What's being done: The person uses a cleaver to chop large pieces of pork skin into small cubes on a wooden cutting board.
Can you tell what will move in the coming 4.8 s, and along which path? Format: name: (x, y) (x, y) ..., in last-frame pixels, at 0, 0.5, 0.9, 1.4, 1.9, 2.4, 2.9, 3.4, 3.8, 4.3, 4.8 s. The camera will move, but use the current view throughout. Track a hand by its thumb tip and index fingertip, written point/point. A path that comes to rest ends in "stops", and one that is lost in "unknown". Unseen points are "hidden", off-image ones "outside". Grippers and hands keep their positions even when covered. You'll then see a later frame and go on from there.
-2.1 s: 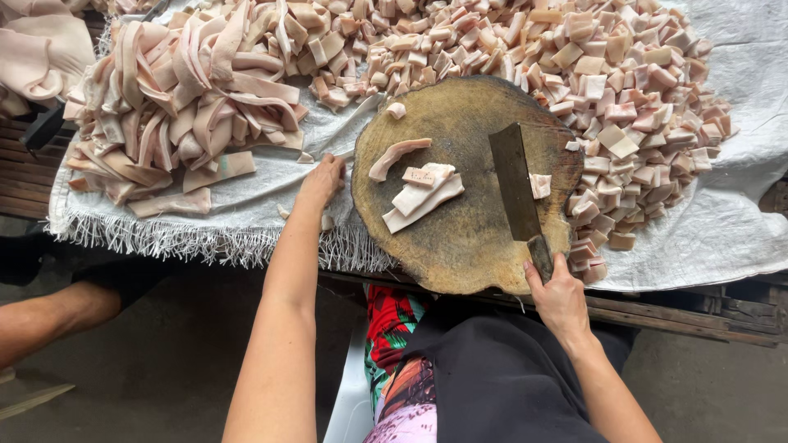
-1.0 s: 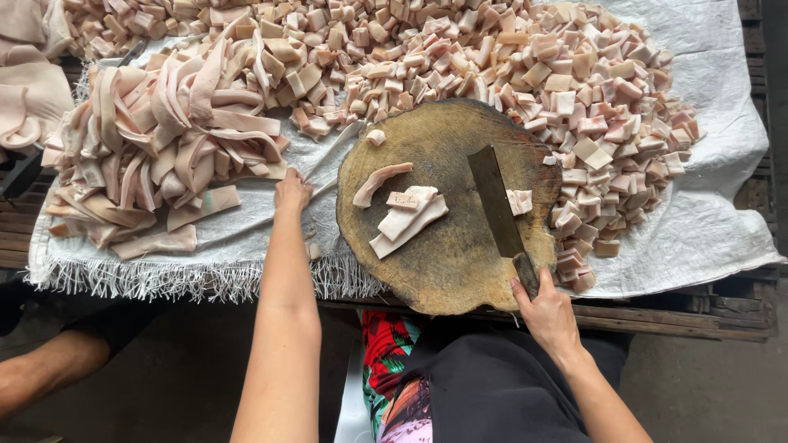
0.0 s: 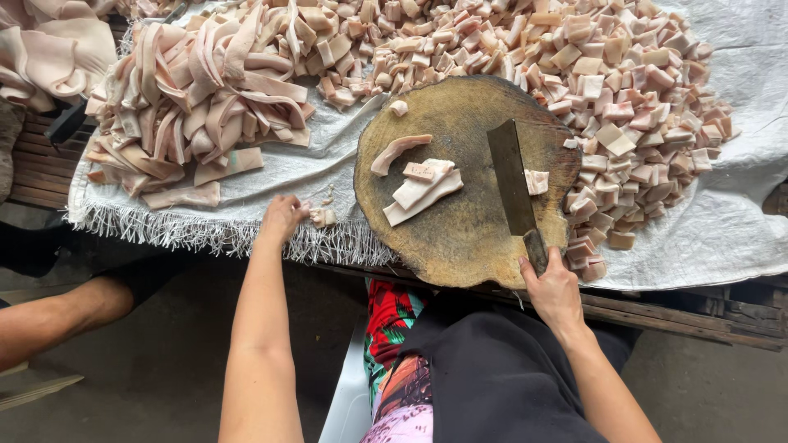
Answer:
cleaver: (515, 192) (515, 190) (516, 190) (514, 191) (515, 187) (516, 187) (515, 187) (513, 187) (512, 186) (507, 186) (527, 230)
small stamped pork skin piece: (420, 172) (420, 172) (420, 172) (420, 172) (420, 172) (420, 172) (420, 172) (420, 172) (420, 172) (420, 172) (492, 114)
small pork skin chunk: (318, 217) (318, 217) (318, 217) (318, 217) (318, 217) (318, 217) (306, 202) (298, 201) (302, 208) (308, 218) (308, 218)
left hand: (303, 213)/(298, 205) (298, 210)/(292, 207) (319, 168)/(317, 169) (364, 138)/(371, 124) (314, 206)/(305, 203) (304, 202)/(293, 185) (298, 198)/(303, 192) (306, 210)/(298, 194) (332, 214)/(323, 213) (377, 168)/(376, 166) (481, 127)/(472, 106)
right hand: (520, 259)/(542, 256) (520, 257)/(544, 250) (521, 256)/(540, 255) (522, 259)/(542, 257) (521, 255)/(542, 253) (521, 255)/(543, 252) (520, 255)/(542, 250) (518, 255)/(542, 250) (518, 254)/(541, 248) (518, 255)/(538, 255) (551, 290)/(570, 281)

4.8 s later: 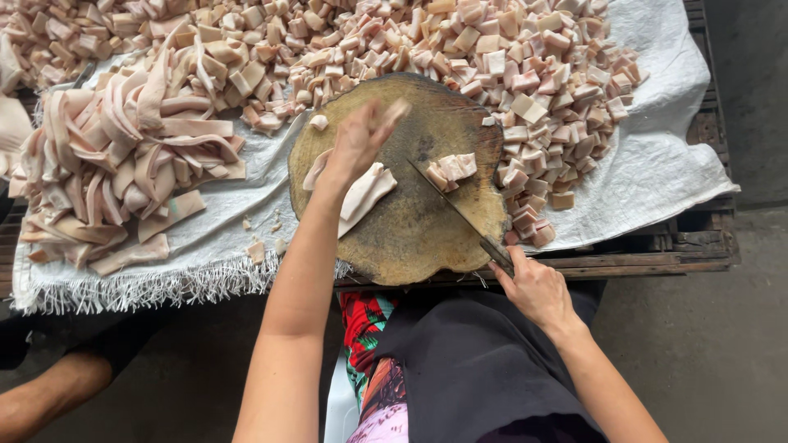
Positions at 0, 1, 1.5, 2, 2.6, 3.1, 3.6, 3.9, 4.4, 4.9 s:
cleaver: (459, 214) (488, 164) (491, 87) (482, 98) (469, 109) (449, 148) (434, 179) (477, 166) (460, 113) (447, 150)
long white pork skin strip: (367, 194) (404, 165) (396, 184) (391, 186) (386, 186) (381, 186) (367, 198) (405, 161) (406, 173) (410, 182)
left hand: (392, 127)/(380, 109) (414, 162)/(416, 158) (421, 169)/(415, 166) (424, 167)/(420, 165) (428, 167)/(425, 162) (425, 170)/(424, 170) (370, 220)/(354, 210) (408, 176)/(410, 170) (386, 180)/(381, 171) (388, 184)/(390, 178)
right hand: (493, 266)/(509, 254) (506, 234)/(521, 221) (499, 198)/(509, 198) (498, 191)/(509, 187) (486, 202)/(495, 202) (474, 212)/(484, 218) (460, 235)/(475, 234) (489, 224)/(501, 223) (480, 197)/(493, 199) (472, 209)/(487, 204)

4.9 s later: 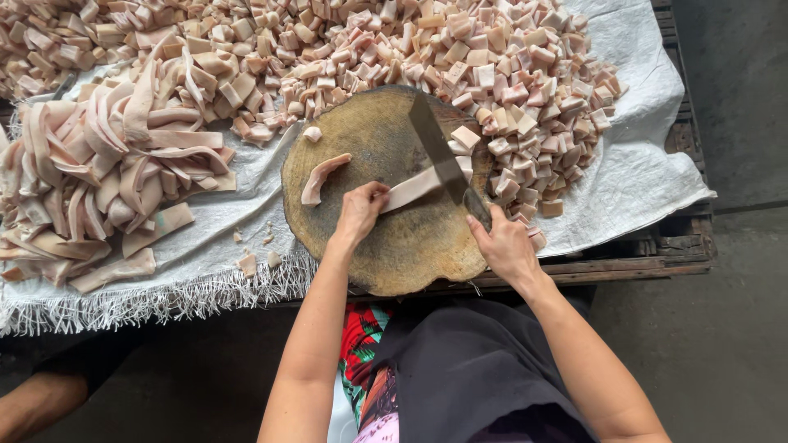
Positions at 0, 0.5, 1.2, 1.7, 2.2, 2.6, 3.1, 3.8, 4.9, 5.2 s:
cleaver: (445, 160) (434, 175) (426, 185) (462, 129) (457, 138) (444, 180) (435, 198) (430, 188) (462, 196) (445, 134)
long white pork skin strip: (406, 191) (403, 199) (381, 213) (421, 195) (416, 196) (414, 196) (421, 201) (416, 200) hidden hidden
curved pink pork skin strip: (320, 172) (320, 172) (320, 172) (320, 172) (320, 172) (320, 172) (320, 172) (320, 172) (409, 201) (409, 200)
left hand: (385, 193)/(387, 187) (384, 199)/(384, 195) (361, 217)/(360, 210) (399, 199)/(395, 195) (400, 197)/(397, 194) (400, 198)/(397, 193) (407, 198)/(405, 193) (409, 205)/(405, 196) (390, 207)/(383, 201) (389, 206)/(386, 203)
right hand: (469, 218)/(483, 213) (460, 229)/(472, 236) (457, 246)/(470, 250) (483, 234)/(495, 223) (483, 232)/(494, 222) (475, 242)/(487, 247) (457, 253)/(475, 242) (462, 247)/(474, 252) (484, 259)/(494, 248) (471, 238)/(480, 232)

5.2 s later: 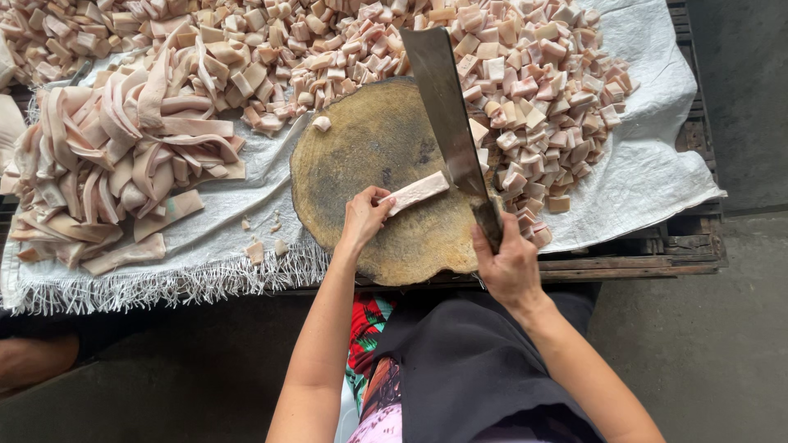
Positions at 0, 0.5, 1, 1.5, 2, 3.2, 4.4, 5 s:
cleaver: (449, 127) (448, 138) (441, 178) (434, 187) (423, 157) (520, 119) (474, 155) (480, 158)
left hand: (393, 199)/(389, 197) (396, 199)/(393, 194) (400, 196)/(399, 190) (409, 194)/(404, 189) (400, 190)/(396, 181) (489, 78)/(483, 45) (400, 74)/(402, 60) (241, 93)/(213, 70)
right hand: (474, 230)/(483, 225) (475, 226)/(486, 218) (469, 240)/(480, 244) (454, 240)/(473, 236) (455, 239)/(465, 228) (519, 184)/(524, 193) (488, 220)/(498, 218) (490, 221)/(512, 213)

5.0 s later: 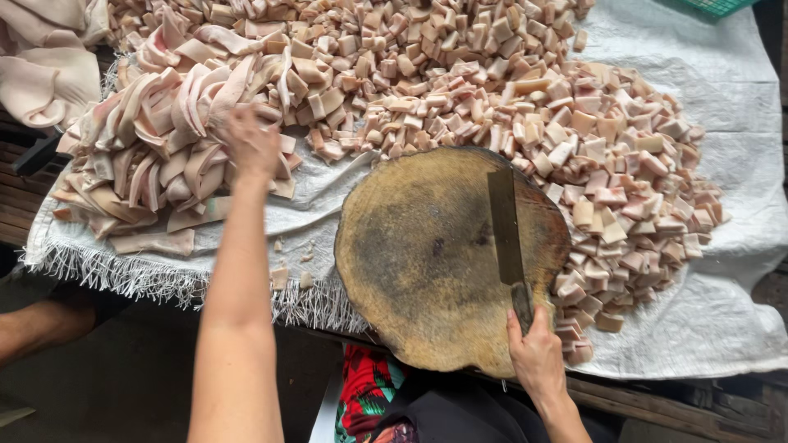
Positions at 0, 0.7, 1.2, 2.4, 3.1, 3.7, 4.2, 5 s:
cleaver: (508, 240) (504, 244) (481, 215) (474, 221) (477, 218) stops
bunch of long pork skin strips: (222, 98) (167, 107) (246, 161) (359, 201) (358, 207) stops
handful of short pork skin strips: hidden hidden hidden (220, 226) (233, 207) (267, 178) (377, 225) (377, 232)
left hand: (275, 130)/(251, 104) (194, 126)/(173, 101) (253, 173)/(238, 167) (406, 233)/(367, 183) (255, 229)/(216, 195) (271, 168)/(277, 151) (393, 239)/(384, 197) (316, 206)/(280, 162)
right hand: (510, 311)/(534, 304) (511, 320)/(533, 310) (489, 285)/(508, 279) (485, 295)/(506, 286) stops

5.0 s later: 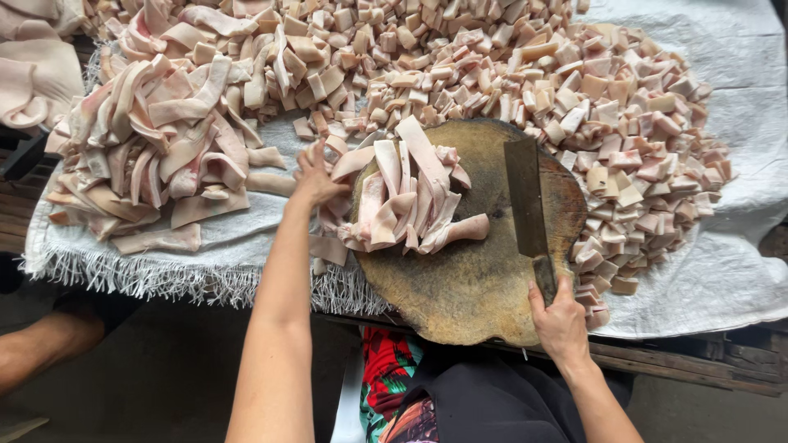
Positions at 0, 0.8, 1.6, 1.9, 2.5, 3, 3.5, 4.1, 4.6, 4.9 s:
cleaver: (528, 210) (522, 216) (524, 213) (521, 214) (520, 213) (523, 212) (529, 222) (555, 266) (561, 261) (560, 261)
handful of folded pork skin strips: (332, 185) (331, 167) (308, 133) (434, 210) (431, 221) (431, 221) (431, 221) (431, 221) (431, 221) (436, 215)
left hand: (352, 188)/(317, 140) (351, 168)/(337, 150) (350, 154)/(340, 133) (463, 240)/(443, 172) (309, 222)/(288, 201) (334, 198)/(297, 164) (423, 192)/(392, 146) (453, 162)/(459, 155) (537, 105)/(527, 66) (446, 208)/(441, 197)
right hand: (532, 286)/(549, 281) (526, 289)/(544, 282) (529, 286)/(544, 281) (526, 285)/(545, 280) (527, 285)/(545, 281) (529, 286)/(548, 281) (541, 294)/(552, 284) (555, 336)/(573, 325) stops

